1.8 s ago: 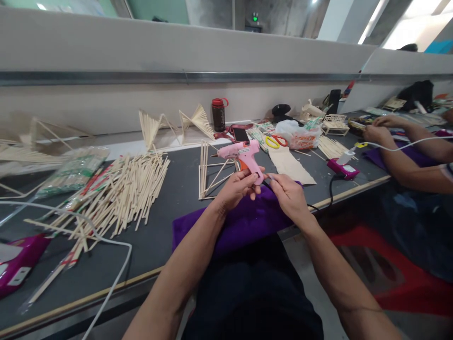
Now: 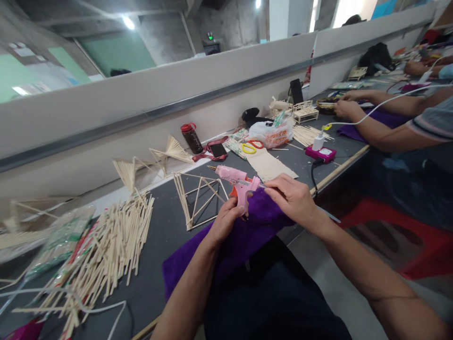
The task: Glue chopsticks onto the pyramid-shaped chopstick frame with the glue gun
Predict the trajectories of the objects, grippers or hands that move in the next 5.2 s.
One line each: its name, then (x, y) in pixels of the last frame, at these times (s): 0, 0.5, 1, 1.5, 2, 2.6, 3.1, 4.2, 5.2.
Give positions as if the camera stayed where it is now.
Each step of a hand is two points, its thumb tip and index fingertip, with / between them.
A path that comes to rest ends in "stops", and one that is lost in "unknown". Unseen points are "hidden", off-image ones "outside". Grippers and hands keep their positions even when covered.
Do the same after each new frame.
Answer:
pink hot glue gun: (240, 183) (241, 189) (246, 193) (233, 199) (235, 200) (238, 201) (240, 200) (242, 200) (236, 173)
long translucent glue stick: (300, 200) (302, 202) (310, 211) (300, 202) (302, 204) (293, 201) (292, 200) (291, 203) (281, 194)
left hand: (244, 207)/(251, 199) (252, 209)/(257, 208) (256, 211)/(255, 215) (244, 206)/(247, 209) (249, 208)/(250, 208) (253, 209)/(251, 207) (254, 210)/(253, 212) (255, 210)/(257, 217) unknown
right hand: (267, 189)/(263, 190) (269, 192)/(265, 193) (277, 201)/(271, 200) (264, 198)/(258, 195) (260, 199)/(258, 201) (264, 199)/(257, 197) (262, 203)/(258, 200) (264, 203)/(275, 213) (233, 201)/(236, 200)

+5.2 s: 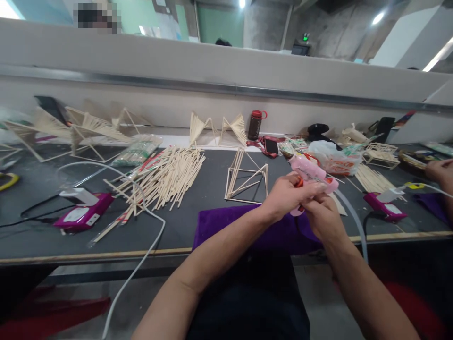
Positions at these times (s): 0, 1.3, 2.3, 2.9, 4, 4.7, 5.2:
pink hot glue gun: (312, 175) (270, 149) (268, 157) (269, 155) (269, 156) (269, 152) (270, 152)
long translucent glue stick: (356, 217) (309, 160) (311, 161) (316, 168) (316, 162) stops
right hand: (294, 196)/(295, 197) (269, 149)/(266, 158) (266, 165)/(270, 169) (266, 164)/(267, 164) (266, 164)/(266, 163) (266, 161)/(266, 165) (267, 159)/(267, 166)

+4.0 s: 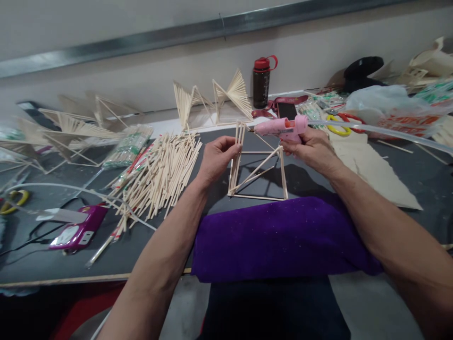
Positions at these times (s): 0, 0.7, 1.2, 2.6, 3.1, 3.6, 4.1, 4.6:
pink hot glue gun: (285, 129) (286, 123) (287, 122) (318, 145) (351, 128) (386, 134) hidden hidden
long translucent glue stick: (379, 130) (381, 134) (376, 131) (386, 136) (409, 127) hidden hidden hidden
left hand: (241, 148)/(240, 147) (241, 148)/(241, 148) (241, 148)/(241, 147) (245, 152)/(247, 154) (254, 167)/(263, 171) (260, 162)/(263, 164) (227, 149)/(230, 145) (237, 161)/(240, 159)
right hand: (281, 144)/(281, 142) (280, 138)/(282, 145) (282, 136)/(283, 145) (312, 145)/(313, 151) (335, 129)/(335, 136) (371, 135)/(370, 145) unknown

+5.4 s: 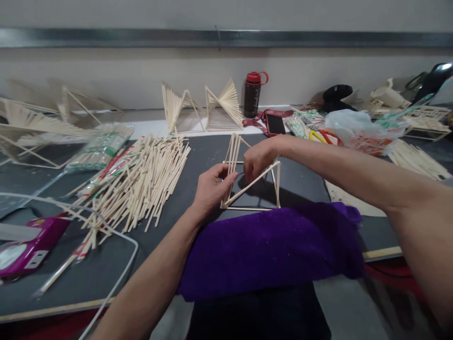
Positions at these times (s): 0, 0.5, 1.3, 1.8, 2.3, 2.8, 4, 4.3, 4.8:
single wooden chopstick: (244, 187) (244, 186) (234, 167) (246, 152) (246, 164) (240, 166) stops
left hand: (234, 175)/(234, 175) (234, 174)/(234, 172) (224, 175)/(225, 175) (235, 179)/(239, 189) (225, 167)/(226, 165) (242, 185)/(241, 189) (239, 186)/(237, 194) stops
right hand: (254, 180)/(247, 178) (261, 183)/(253, 180) (259, 163)/(252, 160) (256, 124)/(254, 123) (253, 126)/(255, 127) (248, 130)/(248, 132) (243, 137)/(248, 149) (241, 137)/(247, 148) (239, 138)/(249, 147)

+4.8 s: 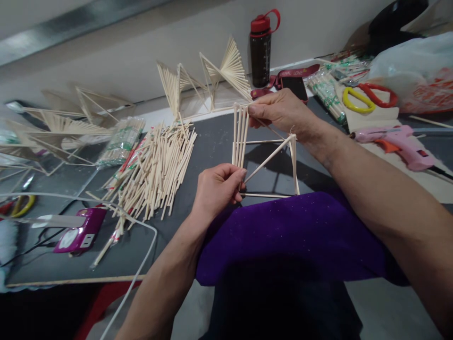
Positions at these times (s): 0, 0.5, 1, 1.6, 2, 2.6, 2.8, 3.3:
right hand: (239, 110)/(254, 122) (241, 108)/(253, 124) (245, 109)/(252, 125) (250, 117)/(250, 119) (249, 113)/(251, 122) (249, 100)/(251, 113) (249, 104)/(252, 113) (249, 110)/(256, 120)

